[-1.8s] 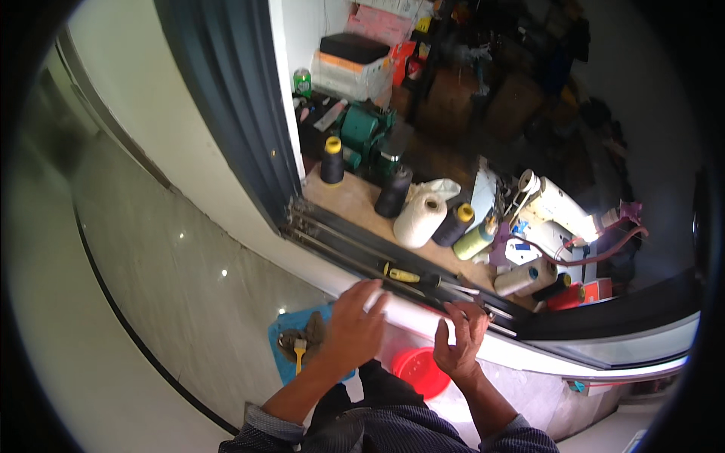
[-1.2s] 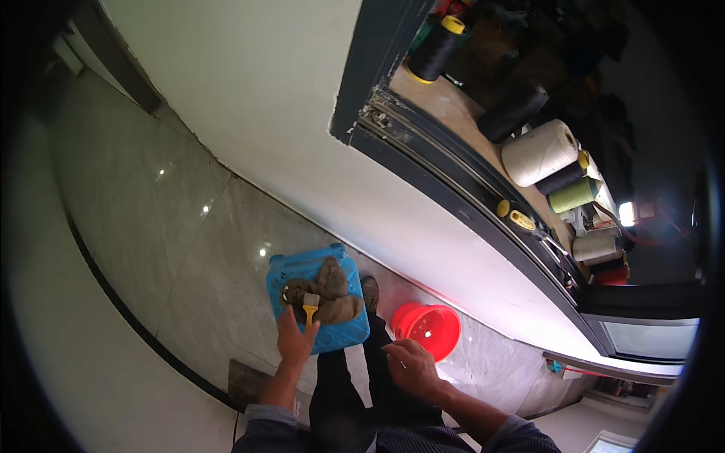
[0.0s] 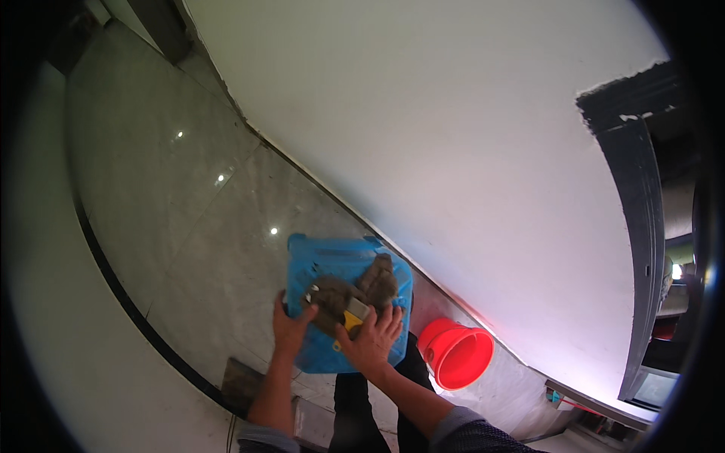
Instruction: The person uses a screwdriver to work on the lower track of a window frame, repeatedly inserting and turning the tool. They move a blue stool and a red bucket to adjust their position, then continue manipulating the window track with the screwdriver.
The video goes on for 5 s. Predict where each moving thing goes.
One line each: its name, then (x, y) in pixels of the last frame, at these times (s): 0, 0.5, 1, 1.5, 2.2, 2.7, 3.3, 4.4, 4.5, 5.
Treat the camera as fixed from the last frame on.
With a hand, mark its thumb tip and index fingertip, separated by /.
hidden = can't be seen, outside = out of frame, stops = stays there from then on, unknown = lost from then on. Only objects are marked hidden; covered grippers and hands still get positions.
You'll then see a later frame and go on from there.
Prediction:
blue plastic stool: (346, 304) (260, 243) (283, 234) stops
brown rag: (349, 294) (234, 217) (280, 341) (384, 432) (624, 320) (609, 267) (586, 313) (596, 342) (595, 341) (569, 335)
yellow-handled paintbrush: (353, 318) (241, 226) (279, 318) (544, 372) (642, 210) (609, 132) (652, 149) (457, 306) (457, 305) (434, 300)
left hand: (314, 306)/(286, 290) (209, 243)/(197, 238) (253, 326)/(250, 301) (306, 382)/(290, 338) (494, 318)/(480, 232) (460, 281)/(444, 197) (448, 319)/(433, 244) (451, 268)/(446, 270) (453, 269)/(447, 271) (434, 264)/(427, 266)
right hand: (339, 326)/(370, 306) (244, 248)/(251, 238) (282, 327)/(277, 312) (523, 392)/(527, 347) (624, 260)/(619, 236) (603, 179)/(588, 161) (629, 224)/(629, 183) (580, 144)/(575, 154) (582, 144)/(577, 153) (574, 162)/(566, 150)

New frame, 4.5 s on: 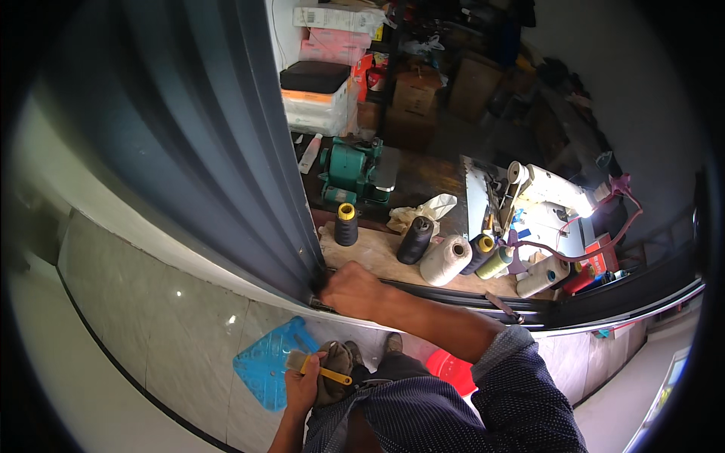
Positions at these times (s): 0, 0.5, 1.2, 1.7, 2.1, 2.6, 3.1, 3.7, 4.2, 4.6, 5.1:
brown rag: (333, 371) (327, 371) (311, 374) (317, 376) (320, 376) (322, 376) (314, 376) (295, 373) (264, 374) (269, 371) (267, 363)
yellow-handled paintbrush: (316, 368) (312, 368) (296, 372) (302, 373) (304, 374) (308, 373) (299, 371) (289, 370) (257, 370) (262, 367) (268, 369)
left hand: (315, 357)/(324, 356) (311, 358)/(318, 356) (293, 362)/(301, 360) (299, 363)/(306, 360) (301, 363)/(308, 361) (304, 362)/(311, 360) (298, 363)/(304, 361) (296, 367)/(285, 373) (262, 365)/(260, 377) (264, 367)/(258, 373) (288, 375)/(270, 370)
right hand: (333, 301)/(337, 301) (339, 304)/(338, 298) (345, 305)/(338, 301) (334, 301)/(334, 295) (336, 300)/(336, 294) (337, 301)/(332, 292) (340, 325)/(333, 316) (344, 303)/(345, 304) (343, 313)/(338, 301) (357, 371)/(348, 360) (383, 365)/(380, 354)

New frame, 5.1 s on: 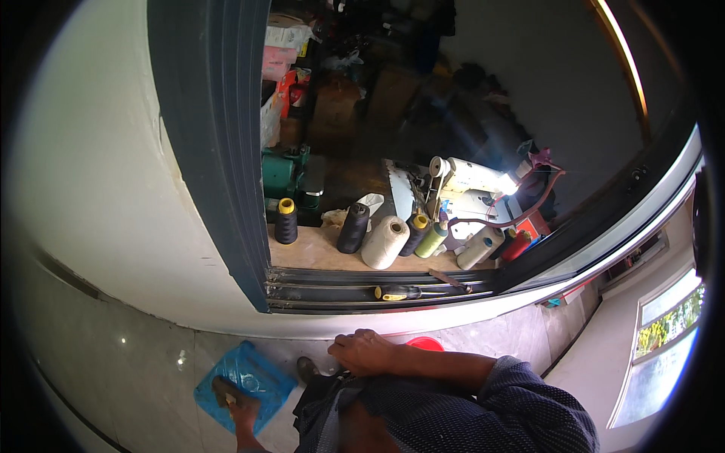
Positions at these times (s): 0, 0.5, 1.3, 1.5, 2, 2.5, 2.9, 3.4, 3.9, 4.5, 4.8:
brown rag: (228, 392) (228, 398) (275, 312) stops
black and yellow screwdriver: (403, 292) (403, 292) (406, 292) (405, 292) (320, 335) (256, 348) (264, 326) (275, 301) (279, 334) (276, 352) (282, 350)
flat rusty metal file: (449, 280) (449, 280) (438, 276) (438, 277) (401, 295) (342, 296) (323, 295) (307, 300) (313, 293) (320, 301) (324, 311)
left hand: (252, 401)/(232, 399) (228, 390)/(216, 384) (395, 305)/(391, 286) (397, 307)/(389, 287) (313, 359)/(293, 343) (255, 372)/(234, 361) (259, 354)/(248, 331) (267, 337)/(279, 307) (271, 367)/(270, 344) (275, 372)/(267, 353) (280, 368)/(274, 352)
right hand: (346, 361)/(340, 352) (436, 285)/(434, 276) (448, 292)/(451, 282) (449, 293)/(450, 284) (413, 308)/(411, 299) (356, 307)/(351, 299) (348, 314)/(339, 308) (325, 314)/(318, 312) (327, 307)/(318, 296) (340, 316)/(329, 307) (330, 313)/(324, 307)

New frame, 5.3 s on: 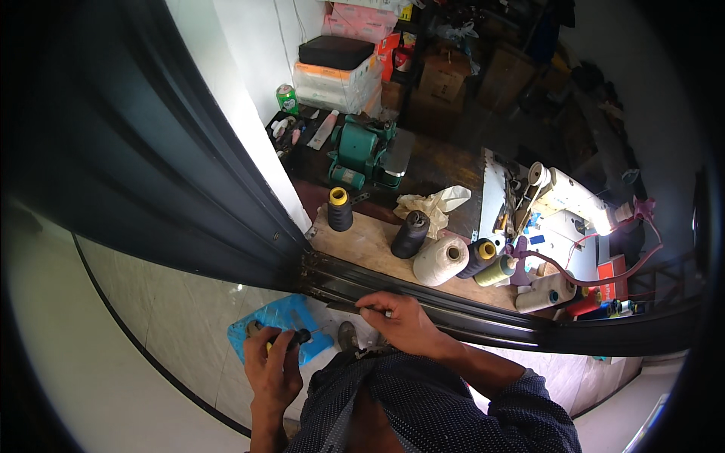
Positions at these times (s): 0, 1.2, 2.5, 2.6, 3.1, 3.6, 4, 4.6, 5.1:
black and yellow screwdriver: (294, 339) (307, 334) (314, 338) (315, 337) (318, 337) (321, 347) (323, 355) (315, 363) (313, 362)
flat rusty metal file: (348, 308) (331, 298) (329, 296) (328, 295) (332, 299) (330, 305) (300, 331) (291, 345) (291, 343)
left hand: (294, 347)/(291, 334) (303, 339)/(302, 328) (311, 345)/(312, 331) (312, 344)/(312, 330) (315, 345)/(315, 330) (314, 345)/(313, 335) (310, 335)/(316, 336) (290, 337)/(304, 339) (288, 335)/(303, 338)
right hand: (364, 315)/(359, 303) (349, 313)/(346, 303) (350, 312)/(341, 303) (352, 310)/(340, 300) (356, 311)/(349, 299) (351, 325)/(346, 309) (325, 354)/(316, 328) (330, 292)/(314, 290) (327, 295)/(319, 293)

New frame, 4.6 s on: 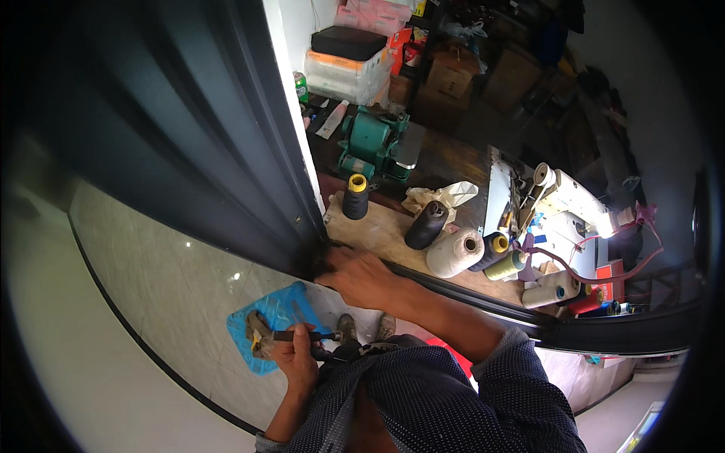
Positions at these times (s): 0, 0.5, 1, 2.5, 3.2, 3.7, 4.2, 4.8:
flat rusty metal file: (299, 336) (298, 334) (295, 337) (300, 334) (308, 326) (305, 326) (307, 324) (308, 320)
left hand: (298, 328)/(312, 330) (296, 325)/(311, 329) (294, 328)/(308, 332) (302, 327)/(311, 331) (309, 319)/(317, 324) (305, 319)/(313, 323) (308, 318)/(316, 323) (309, 313)/(317, 318)

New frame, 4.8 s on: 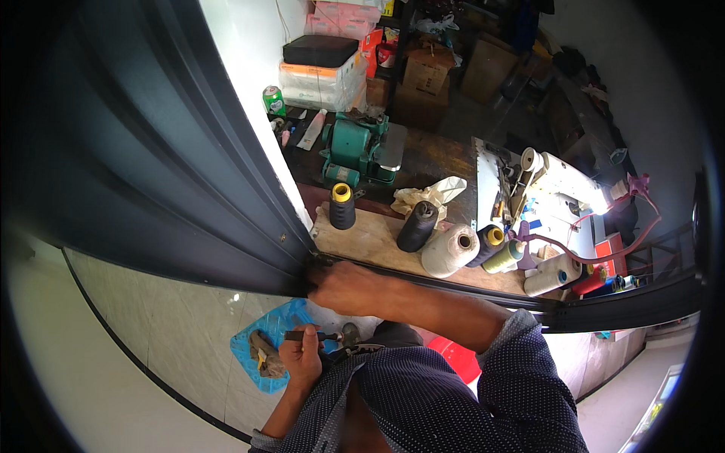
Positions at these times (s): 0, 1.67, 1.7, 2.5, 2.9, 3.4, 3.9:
flat rusty metal file: (309, 335) (311, 332) (312, 332) (310, 332) (293, 354) (297, 347) (300, 345)
left hand: (310, 328)/(318, 333) (311, 325)/(321, 328) (311, 325)/(321, 328) (311, 324)/(320, 328) (294, 346)/(303, 347) (300, 339)/(308, 341) (302, 337)/(310, 338)
right hand: (332, 300)/(329, 295) (327, 299)/(327, 296) (328, 299)/(328, 296) (325, 305)/(315, 294) (341, 338)/(324, 328) (337, 298)/(328, 296) (331, 299)/(327, 297)

